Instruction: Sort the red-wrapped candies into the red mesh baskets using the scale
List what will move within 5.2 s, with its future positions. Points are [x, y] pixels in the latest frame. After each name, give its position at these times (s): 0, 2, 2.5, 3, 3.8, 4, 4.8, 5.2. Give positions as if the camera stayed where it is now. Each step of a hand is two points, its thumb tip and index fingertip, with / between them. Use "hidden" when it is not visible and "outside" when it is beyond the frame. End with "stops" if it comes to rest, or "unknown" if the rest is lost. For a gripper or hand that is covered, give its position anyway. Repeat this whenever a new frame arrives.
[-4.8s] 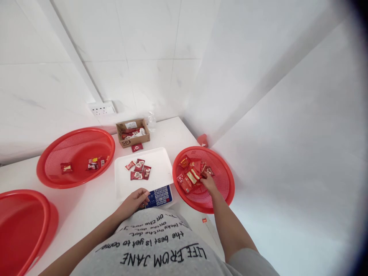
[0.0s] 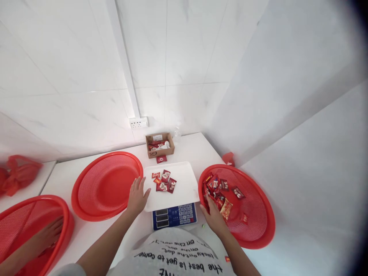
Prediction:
dark red candy packet: [171, 185] [171, 185] [172, 182] [150, 185] [117, 189] stops
red candy packet with white logo: [166, 176] [166, 176] [169, 174] [151, 180] [123, 190] stops
left hand: [148, 189]/[145, 180] [133, 174]/[130, 170] [173, 189]/[173, 176] [163, 181]/[168, 177] [137, 187]/[135, 182] [137, 186]/[136, 182] [150, 186]/[148, 178] [158, 190]/[156, 181]
right hand: [202, 205]/[206, 195] [199, 203]/[202, 193] [200, 203]/[202, 193] [200, 203]/[202, 193] [200, 205]/[202, 194] [202, 204]/[202, 195] [204, 204]/[212, 190] [206, 205]/[209, 190]

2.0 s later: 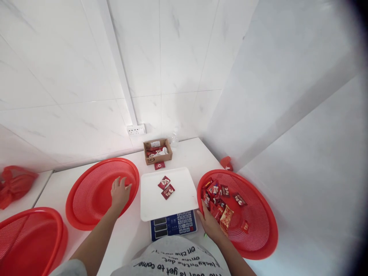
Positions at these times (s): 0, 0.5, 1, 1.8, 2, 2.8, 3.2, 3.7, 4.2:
dark red candy packet: [168, 192] [170, 190] [148, 193] [114, 198] stops
red candy packet with white logo: [164, 182] [167, 181] [149, 188] [121, 199] stops
left hand: [130, 182]/[128, 178] [171, 197]/[172, 183] [161, 188]/[166, 184] [135, 195]/[133, 191] [135, 194]/[133, 190] [148, 194]/[145, 186] [156, 198]/[154, 189] [169, 204]/[169, 196] [180, 210]/[180, 204]
right hand: [199, 211]/[201, 200] [199, 210]/[201, 199] [199, 211]/[202, 200] [199, 212]/[201, 201] [201, 212]/[201, 202] [204, 212]/[211, 197] [205, 213]/[208, 196] [213, 213]/[210, 199] [227, 197]/[224, 193]

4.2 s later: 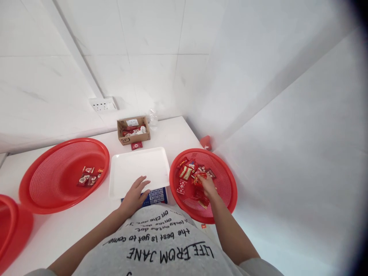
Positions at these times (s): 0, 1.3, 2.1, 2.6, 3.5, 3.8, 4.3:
red packet with yellow emblem: hidden hidden hidden hidden [178, 167] [151, 171] hidden
left hand: [147, 190]/[150, 183] [148, 190]/[150, 185] [149, 191]/[151, 186] [148, 195]/[151, 190] [154, 199]/[158, 193] [150, 202]/[154, 196] [142, 200]/[147, 194]
right hand: [198, 174]/[197, 170] [194, 163]/[193, 162] unknown

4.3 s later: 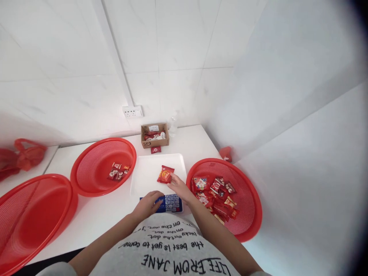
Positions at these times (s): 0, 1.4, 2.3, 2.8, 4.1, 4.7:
red and white candy packet: hidden [216, 183] [214, 175] [159, 173] stops
dark red picture candy packet: hidden hidden hidden [214, 177] [216, 176] [176, 169]
left hand: [161, 201]/[165, 196] [155, 196]/[157, 190] [152, 188]/[156, 187] [157, 186]/[157, 174] [151, 192]/[152, 180] [157, 192]/[157, 180]

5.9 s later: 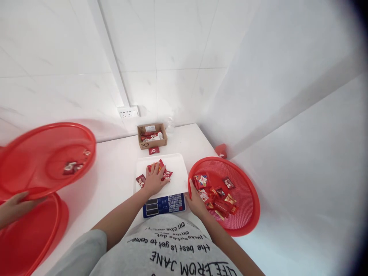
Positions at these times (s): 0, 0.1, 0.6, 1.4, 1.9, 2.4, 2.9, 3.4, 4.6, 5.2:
red mesh basket: [26, 236] [26, 236] [26, 236] [96, 171] [96, 178] stops
red packet with yellow emblem: [156, 166] [156, 166] [156, 166] [156, 166] [156, 166] [161, 166] [157, 169] [114, 162] [118, 169] [118, 169]
red and white candy packet: [167, 176] [167, 176] [167, 176] [167, 176] [167, 176] [167, 176] [167, 176] [167, 176] [167, 172] [141, 176]
left hand: [169, 179]/[164, 167] [169, 179]/[166, 168] [103, 182]/[90, 177] [129, 177]/[125, 171] [141, 179]/[135, 169] [168, 182]/[166, 168] [156, 171]/[159, 164] [119, 164]/[113, 160] [164, 177]/[166, 172] [120, 172]/[115, 168]
right hand: [187, 194]/[190, 180] [187, 195]/[190, 180] [188, 195]/[191, 179] [188, 196]/[191, 179] [188, 196]/[190, 180] [188, 197]/[190, 180] [188, 197]/[190, 180] [188, 197]/[190, 180] [187, 197]/[190, 180] [206, 193]/[214, 184]

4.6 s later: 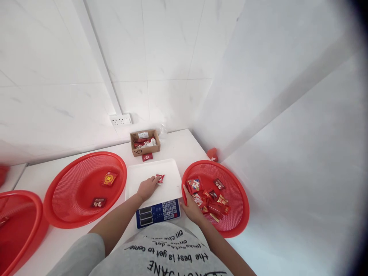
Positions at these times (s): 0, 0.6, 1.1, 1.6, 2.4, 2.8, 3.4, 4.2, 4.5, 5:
red and white candy packet: [160, 179] [135, 183] [115, 187] stops
red and gold snack packet: hidden hidden hidden [207, 196] [157, 181] [155, 179] [142, 181] stops
plain red candy packet: hidden hidden hidden hidden hidden hidden hidden hidden [190, 175] [158, 190]
left hand: [158, 184]/[160, 178] [112, 181]/[107, 177] [150, 190]/[151, 183] [152, 196]/[153, 191] [157, 197]/[157, 186] [158, 193]/[159, 181] [148, 193]/[146, 182] [146, 196]/[145, 183] [147, 195]/[146, 183] [149, 202]/[152, 187]
right hand: [181, 203]/[183, 186] [199, 197]/[207, 188] [192, 205]/[195, 192] [207, 188]/[211, 180] [191, 185]/[190, 179] unknown

